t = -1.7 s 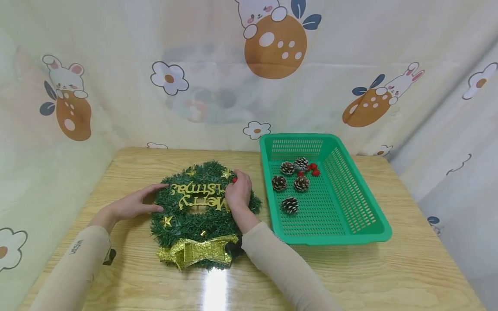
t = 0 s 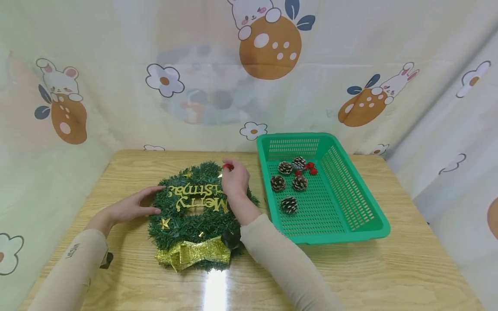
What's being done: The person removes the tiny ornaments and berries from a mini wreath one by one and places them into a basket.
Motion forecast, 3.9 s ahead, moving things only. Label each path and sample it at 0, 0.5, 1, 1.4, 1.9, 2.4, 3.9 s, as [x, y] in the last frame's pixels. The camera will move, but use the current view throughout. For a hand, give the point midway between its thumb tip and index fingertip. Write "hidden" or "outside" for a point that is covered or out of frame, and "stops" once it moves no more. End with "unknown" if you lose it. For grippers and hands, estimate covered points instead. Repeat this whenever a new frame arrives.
small red berry ornament: [228, 167] [226, 150] [249, 143] [274, 147] [296, 153] [306, 157] [309, 167]
right hand: [233, 163] [232, 147] [254, 141] [280, 144] [303, 149] [313, 153] [317, 170]

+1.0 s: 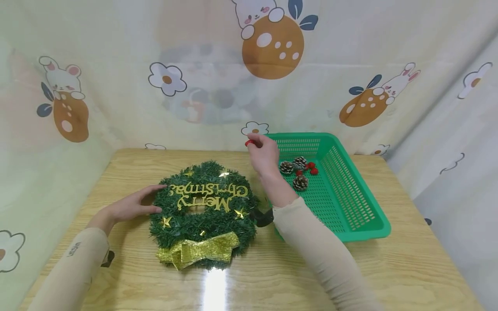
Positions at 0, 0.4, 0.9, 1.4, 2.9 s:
small red berry ornament: [251, 143] [275, 147] [298, 152] [307, 157] [310, 167]
right hand: [256, 140] [282, 143] [304, 149] [314, 153] [318, 170]

